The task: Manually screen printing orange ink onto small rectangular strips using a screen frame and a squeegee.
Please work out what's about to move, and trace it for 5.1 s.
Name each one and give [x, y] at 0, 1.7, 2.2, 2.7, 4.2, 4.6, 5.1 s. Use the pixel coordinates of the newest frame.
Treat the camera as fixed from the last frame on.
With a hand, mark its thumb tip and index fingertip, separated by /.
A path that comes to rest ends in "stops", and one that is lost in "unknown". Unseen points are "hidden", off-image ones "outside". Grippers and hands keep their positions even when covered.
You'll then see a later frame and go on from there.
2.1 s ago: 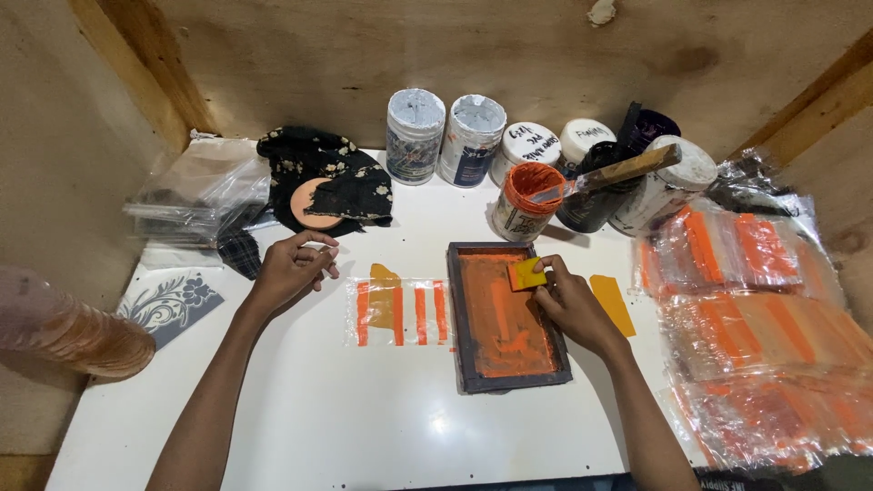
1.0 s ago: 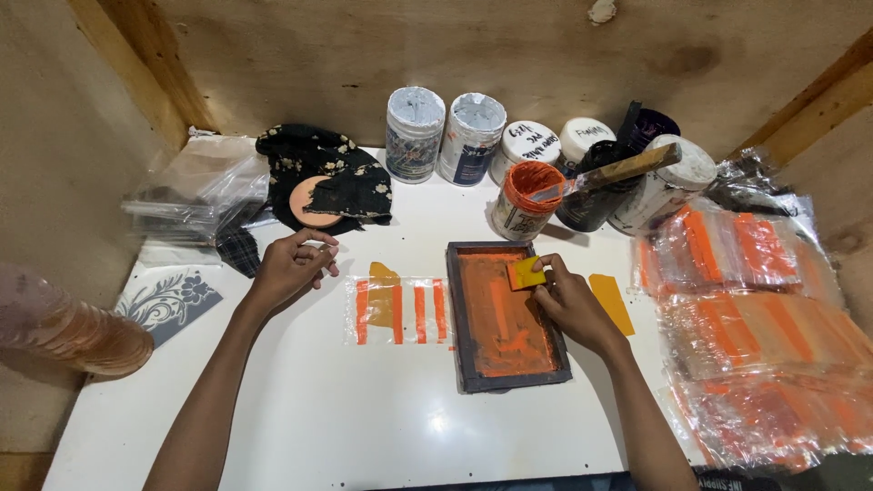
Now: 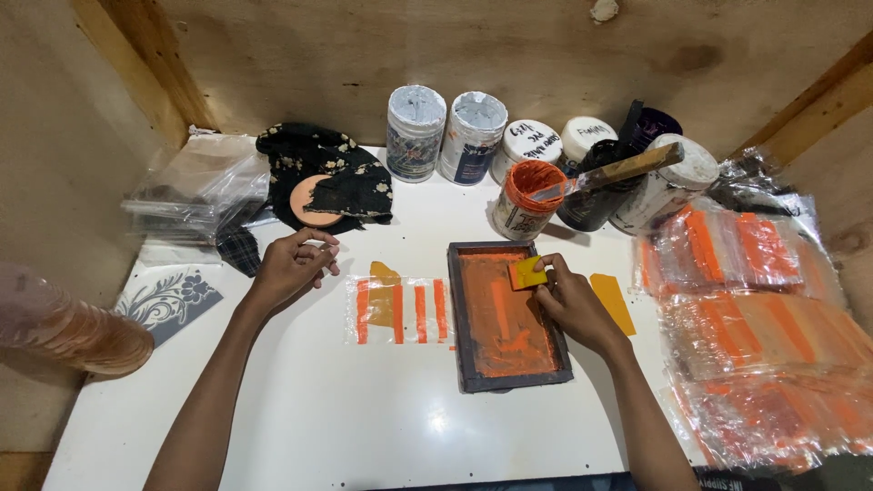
yellow squeegee: [528, 273] [519, 270] [531, 256] [529, 259] [512, 252] stops
left hand: [334, 254]/[338, 243] [201, 288]/[293, 197] unknown
right hand: [543, 292]/[537, 272] [533, 267]/[534, 251] [548, 258]/[548, 236] [548, 262]/[545, 240] [529, 255]/[523, 252] [522, 258]/[521, 253] [518, 261]/[516, 258]

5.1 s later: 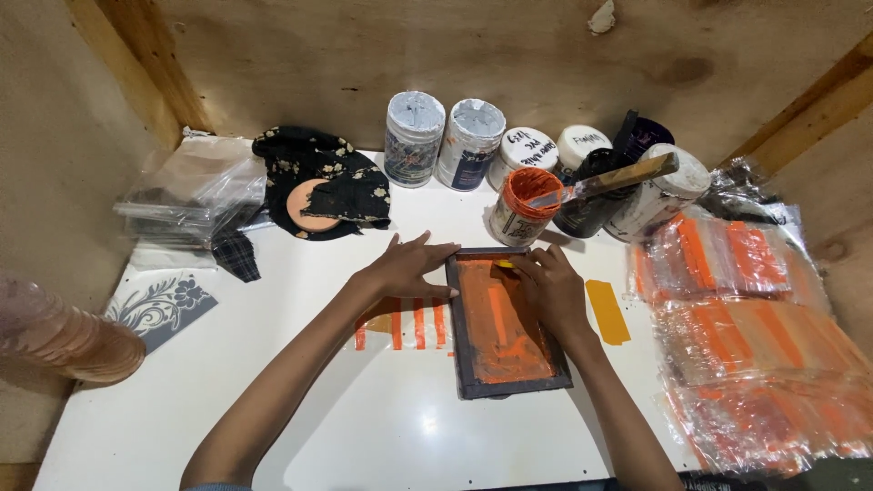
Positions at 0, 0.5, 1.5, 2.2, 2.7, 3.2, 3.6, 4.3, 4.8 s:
yellow squeegee: [505, 263] [504, 268] [492, 271] [486, 273] [484, 281] [493, 289] [507, 265] [497, 267] [496, 270]
right hand: [515, 268]/[513, 265] [517, 270]/[512, 270] [507, 275]/[500, 273] [499, 278]/[493, 275] [504, 284]/[493, 277] [518, 290]/[497, 283] [522, 265]/[515, 264] [508, 272]/[506, 269] [506, 274]/[504, 275]

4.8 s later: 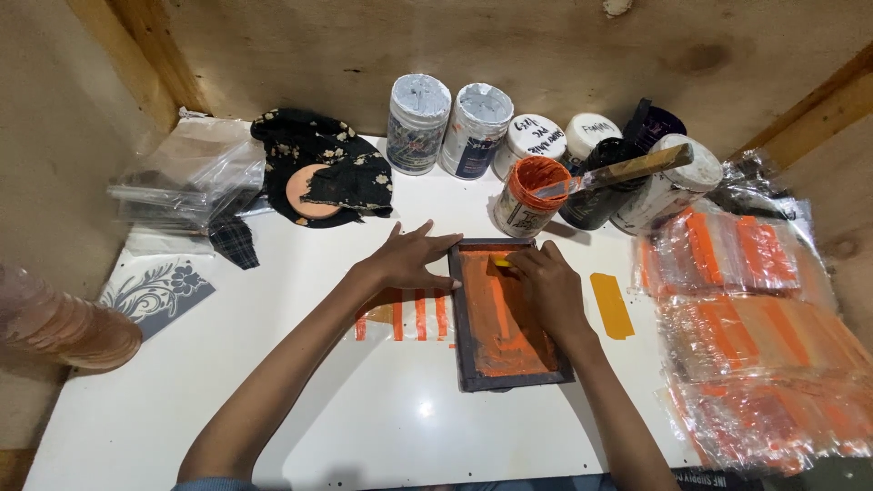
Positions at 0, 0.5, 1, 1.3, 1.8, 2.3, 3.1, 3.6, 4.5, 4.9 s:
yellow squeegee: [501, 262] [500, 267] [498, 286] [496, 290] [496, 289] [498, 311] [512, 350] [540, 253] [530, 265] [531, 266]
left hand: [460, 289]/[459, 238] [461, 289]/[458, 238] [461, 289]/[458, 239] [459, 292]/[459, 240] [460, 293]/[459, 241] [460, 293]/[459, 241] [456, 292]/[462, 238] [431, 256]/[429, 229] [361, 280]/[365, 275] [356, 282]/[364, 263]
right hand: [511, 266]/[509, 266] [508, 271]/[507, 271] [512, 287]/[507, 289] [518, 294]/[504, 294] [521, 296]/[504, 293] [528, 321]/[506, 314] [522, 365]/[521, 348] [555, 256]/[551, 247] [538, 284]/[548, 247] [543, 291]/[542, 267]

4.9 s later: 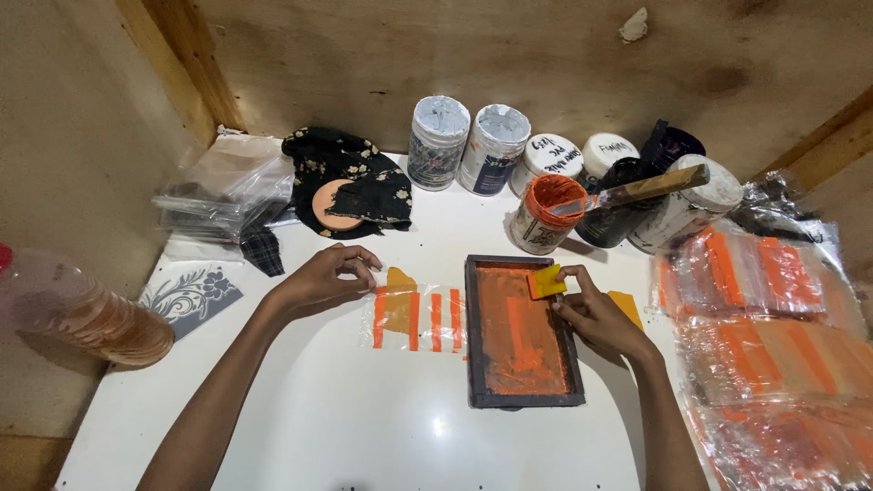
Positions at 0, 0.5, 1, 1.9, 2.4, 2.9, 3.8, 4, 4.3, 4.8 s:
left hand: [376, 291]/[383, 273] [369, 293]/[379, 259] stops

